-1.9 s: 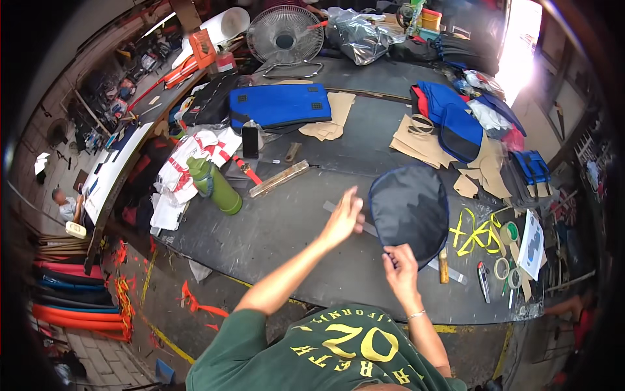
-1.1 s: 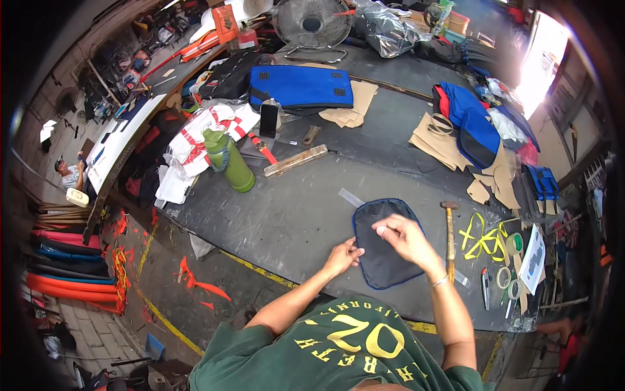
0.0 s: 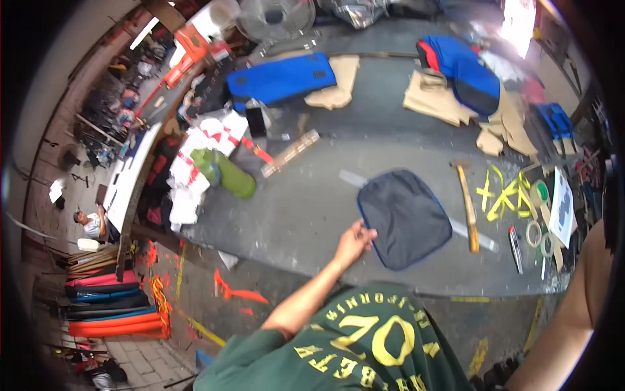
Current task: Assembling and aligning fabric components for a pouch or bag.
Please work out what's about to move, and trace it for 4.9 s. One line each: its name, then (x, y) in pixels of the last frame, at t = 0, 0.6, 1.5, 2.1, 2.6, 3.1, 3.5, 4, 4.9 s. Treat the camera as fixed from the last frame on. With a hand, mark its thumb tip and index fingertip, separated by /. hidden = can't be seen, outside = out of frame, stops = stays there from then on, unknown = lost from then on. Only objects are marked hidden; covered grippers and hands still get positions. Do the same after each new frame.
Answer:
black fabric panel with blue edging: (403, 218) (406, 218) (415, 203) (421, 205) (423, 211) (427, 211) (434, 212) (422, 222) (435, 213)
left hand: (379, 232)/(367, 220) (378, 229)/(376, 216) (381, 213)/(381, 213) (394, 214)/(397, 217) (398, 220)/(402, 222) (401, 222)/(405, 224) (404, 224)/(407, 225) (388, 218)/(390, 222) (405, 223)/(406, 223)
right hand: (483, 109)/(461, 86) (451, 123)/(439, 106) (391, 233)/(389, 224) (404, 225)/(406, 219) (409, 228)/(408, 226) (414, 230)/(411, 229) (413, 234)/(414, 234) (471, 215)/(467, 222) (414, 234)/(416, 232)

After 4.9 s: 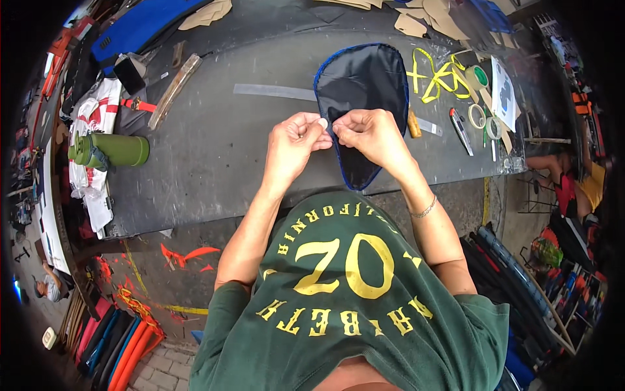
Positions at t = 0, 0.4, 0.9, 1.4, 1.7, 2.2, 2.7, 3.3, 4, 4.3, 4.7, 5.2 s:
black fabric panel with blue edging: (363, 102) (349, 106) (357, 106) (364, 106) (374, 108) (372, 111) (362, 113) (350, 108) (318, 107) (326, 103) (347, 106) (349, 100)
left hand: (328, 121)/(329, 120) (324, 118)/(327, 119) (337, 125)/(337, 125) (338, 121)/(338, 121) (341, 127)/(340, 127) (339, 124)/(339, 125) (327, 115)/(330, 118) (307, 109)/(308, 109) (270, 100)/(270, 100) (279, 95)/(280, 96) (299, 121)/(293, 119) (320, 143)/(321, 148)
right hand: (343, 131)/(344, 128) (346, 130)/(341, 125) (348, 135)/(349, 132) (352, 133)/(350, 130) (353, 140)/(356, 139) (350, 135)/(350, 133) (356, 135)/(354, 138) (349, 139)/(348, 142) (473, 193)/(474, 187) (458, 192)/(462, 168) (350, 166)/(347, 146) (345, 155)/(343, 165)

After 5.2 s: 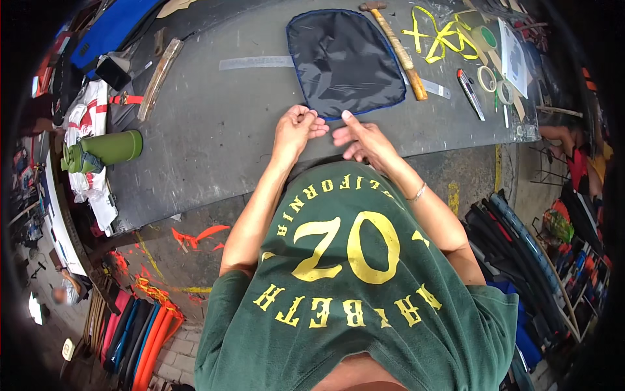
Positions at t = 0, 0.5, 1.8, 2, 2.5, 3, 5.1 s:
black fabric panel with blue edging: (345, 64) (340, 60) (369, 76) (370, 76) (371, 80) (370, 83) (372, 87)
left hand: (317, 111)/(319, 116) (323, 106)/(312, 99) (339, 89)/(315, 68) (342, 92)/(318, 71) (342, 97)/(319, 78) (343, 97)/(320, 80) (354, 101)/(330, 87)
right hand: (345, 122)/(344, 133) (357, 108)/(347, 116) (358, 93)/(352, 93) (358, 97)/(354, 98) (360, 99)/(354, 100) (362, 100)/(355, 101) (364, 109)/(369, 112)

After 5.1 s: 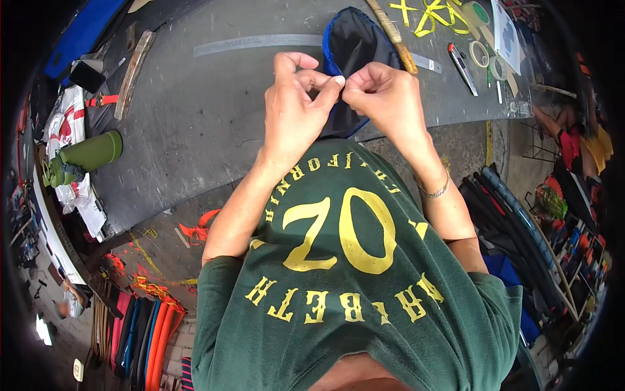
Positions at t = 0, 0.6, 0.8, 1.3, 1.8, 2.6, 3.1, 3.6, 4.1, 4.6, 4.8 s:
black fabric panel with blue edging: (357, 63) (333, 71) (305, 60) (309, 64) (324, 57) (341, 67) stops
left hand: (338, 78)/(311, 65) (272, 61)/(252, 59) (237, 69)/(230, 66) (252, 76)/(254, 74) (290, 72)/(272, 62) (314, 71)/(287, 60) (315, 69)/(286, 60) (317, 75)/(289, 66) (308, 70)/(283, 62) stops
right hand: (350, 86)/(355, 89) (421, 64)/(416, 73) (409, 85)/(406, 97) (331, 98)/(329, 88) (306, 71)/(304, 66) (333, 73)/(327, 69) (335, 71)/(329, 65) (355, 59)/(350, 54) (330, 79)/(324, 69) (331, 84)/(328, 81) (330, 83)/(325, 78)

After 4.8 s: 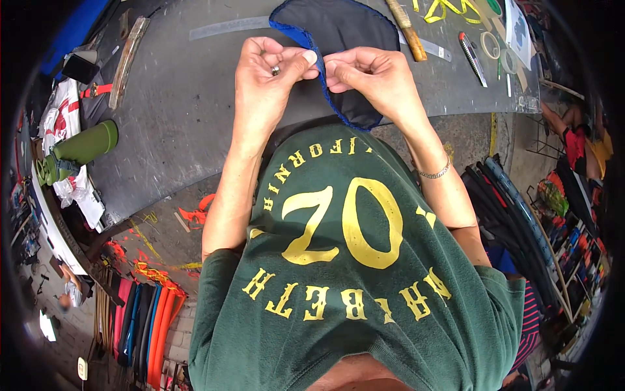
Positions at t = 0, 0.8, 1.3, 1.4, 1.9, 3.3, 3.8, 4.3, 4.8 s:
black fabric panel with blue edging: (345, 45) (346, 45) (334, 45) (340, 44) (348, 44) (354, 43) (313, 62) (316, 59) (342, 51)
left hand: (311, 54)/(285, 47) (310, 56)/(284, 50) (277, 57)/(264, 54) (281, 58)/(270, 52) (304, 62)/(289, 52) (324, 60)/(309, 51) (246, 70)/(240, 66) (272, 81)/(271, 77) (302, 75)/(300, 65)
right hand: (335, 66)/(329, 61) (344, 74)/(345, 71) (335, 76)/(334, 66) (317, 76)/(315, 62) (326, 69)/(323, 62) (340, 67)/(347, 68) (371, 82)/(378, 91) (360, 82)/(370, 84) (329, 83)/(326, 71)

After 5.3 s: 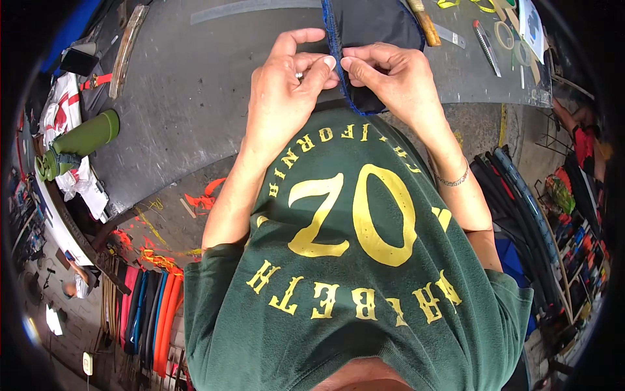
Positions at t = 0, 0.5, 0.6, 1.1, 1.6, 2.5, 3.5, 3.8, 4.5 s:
black fabric panel with blue edging: (373, 39) (379, 42) (377, 43) (381, 43) (381, 44) (380, 44) (366, 47) (370, 40) (324, 38)
left hand: (333, 59)/(319, 39) (339, 67)/(323, 49) (336, 64)/(319, 49) (343, 67)/(325, 51) (343, 67)/(323, 52) (343, 63)/(319, 54) (327, 50)/(307, 46) (328, 56)/(323, 33) (271, 57)/(248, 44)
right hand: (351, 63)/(350, 55) (354, 69)/(352, 62) (356, 69)/(351, 62) (354, 71)/(355, 66) (358, 70)/(354, 65) (368, 72)/(364, 64) (397, 69)/(390, 74) (375, 56)/(367, 60) (469, 91)/(471, 80)

